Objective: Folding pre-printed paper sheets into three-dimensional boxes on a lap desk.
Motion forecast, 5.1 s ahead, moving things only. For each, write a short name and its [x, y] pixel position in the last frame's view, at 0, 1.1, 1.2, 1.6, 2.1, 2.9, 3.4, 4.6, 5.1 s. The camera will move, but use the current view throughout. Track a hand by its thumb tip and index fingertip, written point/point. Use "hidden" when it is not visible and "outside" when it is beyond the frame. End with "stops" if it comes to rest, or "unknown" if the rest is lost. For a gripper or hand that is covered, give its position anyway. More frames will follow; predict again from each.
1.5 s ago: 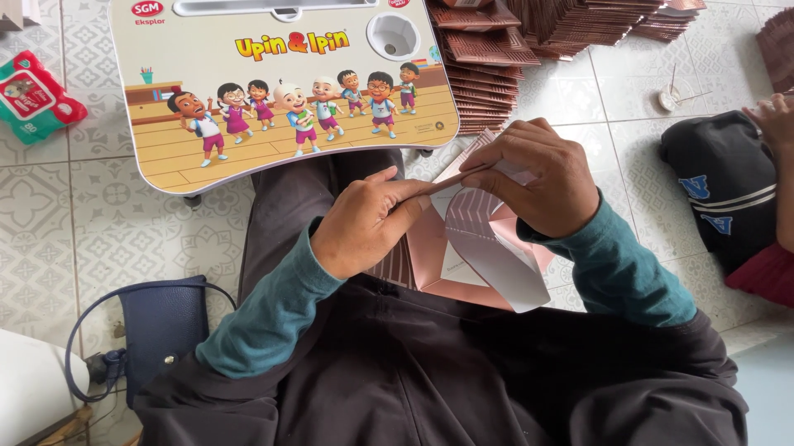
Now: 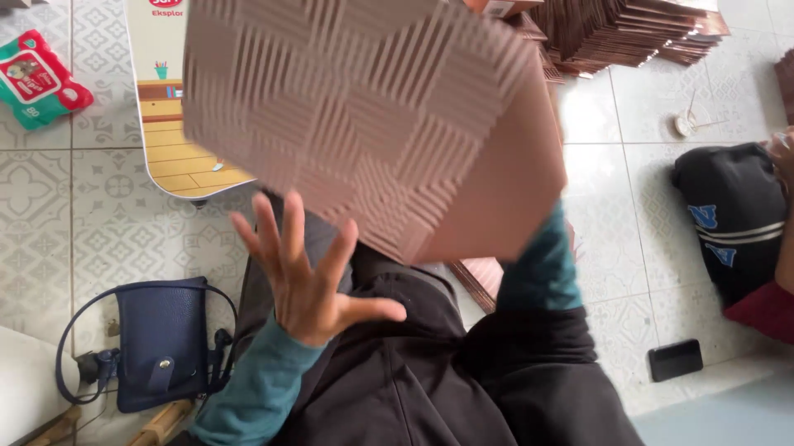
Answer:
rose-gold patterned paper bag: [372, 118] [333, 96] [336, 99] [337, 101] [336, 101] [343, 98] [338, 94] stops
left hand: [409, 306]/[351, 220] [282, 154]/[292, 124] [283, 150]/[298, 128] [284, 144]/[300, 128] [283, 145]/[301, 125] [291, 143]/[298, 120] [282, 140]/[284, 105] [293, 135]/[295, 137] [305, 117]/[296, 130]
right hand: [514, 117]/[519, 113] [403, 135]/[397, 110] [403, 137]/[396, 116] [399, 133]/[397, 124] [397, 133]/[392, 125] [394, 145]/[398, 122] [414, 137]/[421, 96] [392, 128]/[392, 130] [389, 132]/[405, 133]

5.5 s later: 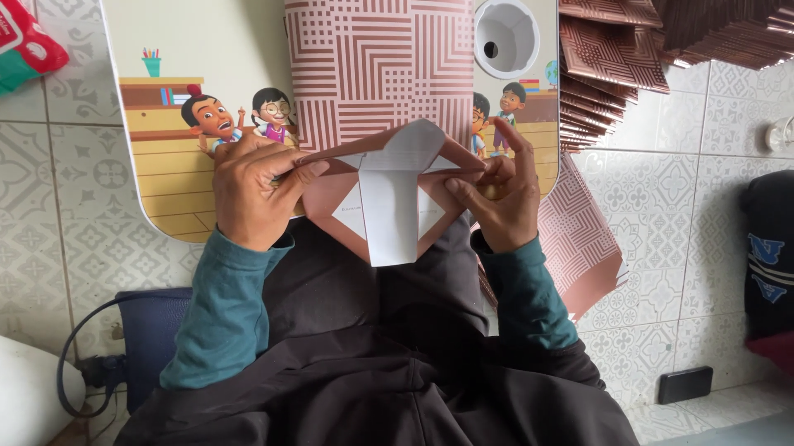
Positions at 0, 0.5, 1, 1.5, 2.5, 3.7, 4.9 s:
rose-gold patterned paper bag: [382, 105] [380, 102] [383, 103] [390, 95] [379, 90] [375, 101] [375, 84]
left hand: [326, 158]/[317, 166] [328, 164]/[322, 168] [324, 163]/[315, 159] [326, 129]/[301, 159] [366, 177]/[330, 128] [344, 178]/[331, 164] [338, 185]/[331, 153]
right hand: [448, 181]/[503, 123] [442, 170]/[491, 126] [435, 159]/[456, 161] [466, 134]/[475, 154] [421, 197]/[420, 135] [418, 174]/[403, 151] [333, 163]/[328, 132]

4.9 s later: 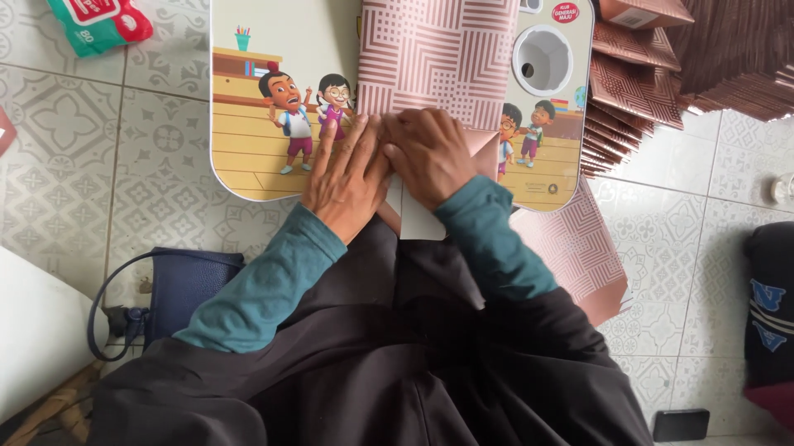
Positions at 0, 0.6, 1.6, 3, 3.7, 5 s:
rose-gold patterned paper bag: [434, 81] [429, 91] [430, 86] [424, 95] [427, 95] [438, 85]
left hand: [388, 168]/[386, 138] [389, 168]/[385, 132] [397, 192]/[398, 175] [393, 144]/[406, 144] [391, 152]/[408, 148] [424, 195]/[393, 122]
right hand: [389, 147]/[387, 119] [482, 150]/[475, 130] [456, 206]/[470, 179] [426, 191]/[417, 177] [429, 194]/[447, 151] [436, 173]/[445, 133]

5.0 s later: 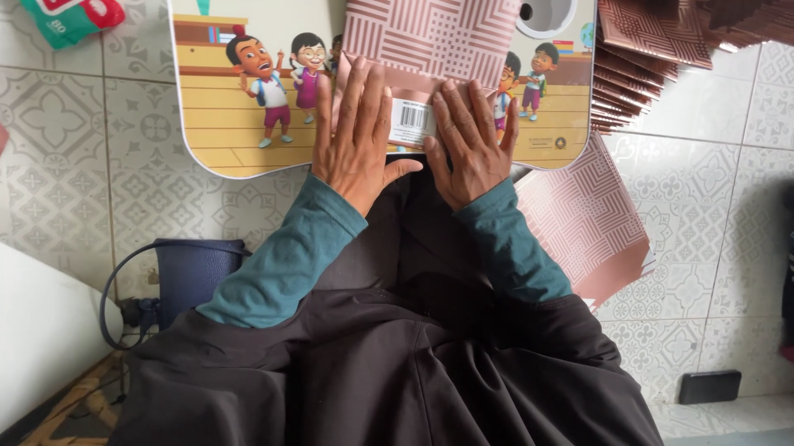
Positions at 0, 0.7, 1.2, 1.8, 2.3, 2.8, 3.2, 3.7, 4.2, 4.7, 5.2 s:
rose-gold patterned paper bag: [427, 43] [431, 38] [429, 49] [557, 124] [505, 83] [640, 27] outside outside outside outside outside
left hand: [420, 164]/[382, 86] [440, 177]/[457, 102] [440, 138]/[460, 103] [450, 198]/[468, 184] [345, 172]/[330, 140] [495, 66]/[492, 78] outside [579, 21]/outside [569, 24]/[564, 3] [598, 13]/outside [615, 89]/[641, 46]
right hand: [429, 137]/[436, 95] [466, 152]/[459, 128] [472, 164]/[467, 156] [474, 174]/[478, 139] [480, 176]/[484, 150] [650, 114]/[647, 105] outside [675, 7]/outside [659, 20]/[686, 10] [685, 15]/[693, 13] [672, 131]/[691, 126]

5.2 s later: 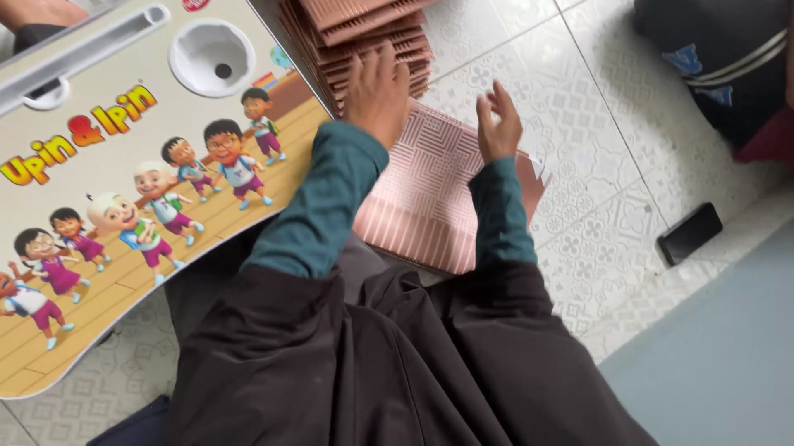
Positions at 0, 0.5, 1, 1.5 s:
left hand: [404, 105]/[393, 64] [399, 226]/[379, 203] stops
right hand: [479, 102]/[494, 85] [495, 241]/[525, 233] [499, 237]/[519, 227] [526, 231]/[531, 230]

